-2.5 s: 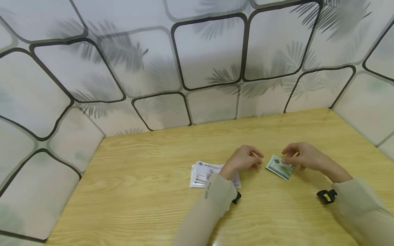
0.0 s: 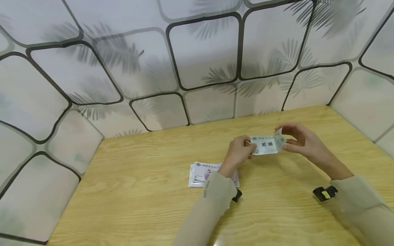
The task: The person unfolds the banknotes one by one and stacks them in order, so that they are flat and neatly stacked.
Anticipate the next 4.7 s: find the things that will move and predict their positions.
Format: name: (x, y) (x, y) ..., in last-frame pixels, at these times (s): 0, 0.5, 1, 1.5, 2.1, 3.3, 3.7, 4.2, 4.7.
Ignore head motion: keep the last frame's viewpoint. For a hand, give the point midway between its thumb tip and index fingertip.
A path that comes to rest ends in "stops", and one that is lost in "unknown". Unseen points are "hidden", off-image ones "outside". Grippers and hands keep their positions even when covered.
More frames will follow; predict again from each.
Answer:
pale green 2-yuan play banknote: (269, 144) (272, 143) (263, 141) (250, 145) (237, 147) (221, 156) (217, 161) (216, 168) (215, 170)
left hand: (255, 145) (250, 139) (240, 138) (226, 142) (213, 145) (199, 151) (197, 155) (197, 160) (196, 161)
right hand: (279, 136) (281, 136) (280, 139) (269, 142) (257, 145) (239, 151) (235, 155) (232, 163) (230, 164)

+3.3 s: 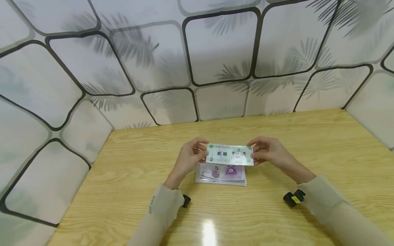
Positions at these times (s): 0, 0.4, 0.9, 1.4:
pale green 2-yuan play banknote: (230, 154) (226, 159) (224, 166) (223, 168)
left hand: (209, 148) (206, 152) (205, 157) (205, 158)
right hand: (249, 150) (244, 154) (241, 161) (239, 163)

